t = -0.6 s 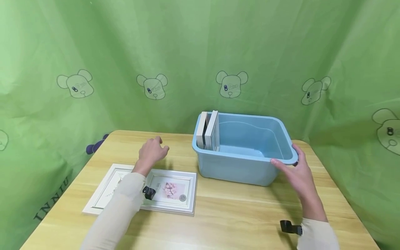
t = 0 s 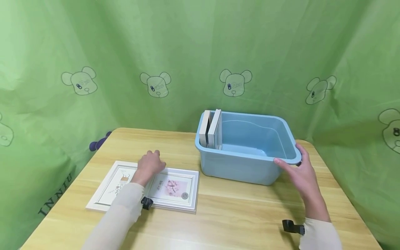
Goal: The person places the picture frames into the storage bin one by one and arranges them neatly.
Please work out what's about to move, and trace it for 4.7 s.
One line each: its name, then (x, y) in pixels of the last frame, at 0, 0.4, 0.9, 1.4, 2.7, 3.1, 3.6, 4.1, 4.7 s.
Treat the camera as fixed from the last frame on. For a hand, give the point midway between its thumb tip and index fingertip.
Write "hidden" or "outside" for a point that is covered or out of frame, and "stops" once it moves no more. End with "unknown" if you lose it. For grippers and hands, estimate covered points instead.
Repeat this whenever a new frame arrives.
white picture frame with pink flower print: (171, 188) (171, 188) (171, 188) (173, 190) (175, 187) (179, 186) (188, 186) (198, 183) (206, 180)
left hand: (171, 158) (169, 166) (166, 174) (166, 179) (167, 166) (170, 159) (180, 154) (187, 149) (189, 143)

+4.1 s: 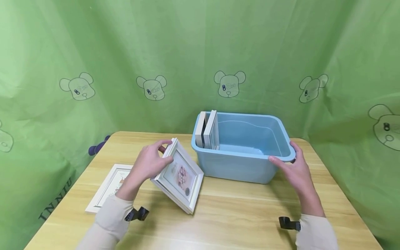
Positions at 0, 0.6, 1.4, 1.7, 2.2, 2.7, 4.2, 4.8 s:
white picture frame with pink flower print: (179, 175) (178, 167) (190, 151) (192, 141) (202, 127) (214, 115) (215, 124) (217, 129)
left hand: (182, 149) (184, 144) (190, 122) (191, 114) (200, 101) (207, 93) (220, 106) (225, 111)

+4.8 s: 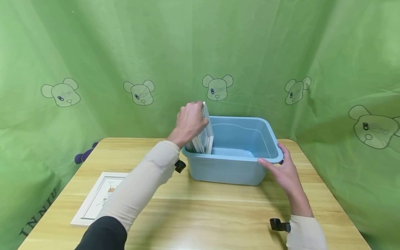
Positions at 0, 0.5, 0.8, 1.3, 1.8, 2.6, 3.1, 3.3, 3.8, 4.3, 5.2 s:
white picture frame with pink flower print: (204, 132) (204, 134) (205, 136) (207, 137) (208, 140) (208, 140) (208, 139) (208, 139) (209, 139) (205, 133) (205, 133)
left hand: (212, 114) (212, 114) (213, 115) (215, 118) (216, 122) (216, 122) (217, 120) (218, 120) (220, 119) (203, 117) (170, 133)

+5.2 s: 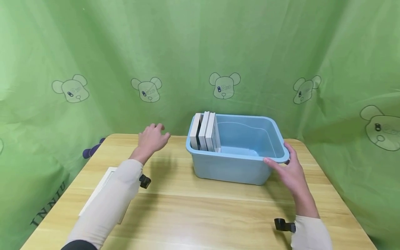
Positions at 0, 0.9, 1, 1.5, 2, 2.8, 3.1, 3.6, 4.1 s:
cream picture frame with deer print: (101, 189) (101, 189) (101, 189) (101, 189) (111, 196) (103, 194) (98, 194) (80, 190) (34, 202)
left hand: (177, 130) (153, 156) (151, 159) (144, 169) (139, 170) (136, 169) (134, 168) (130, 159) (130, 161)

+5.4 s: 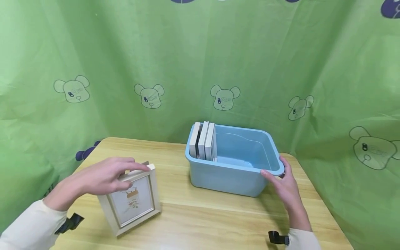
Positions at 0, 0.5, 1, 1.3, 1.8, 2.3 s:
cream picture frame with deer print: (131, 199) (154, 179) (171, 155) (181, 143) (199, 124) (213, 123)
left hand: (151, 176) (169, 149) (177, 124) (184, 113) (199, 95) (214, 94)

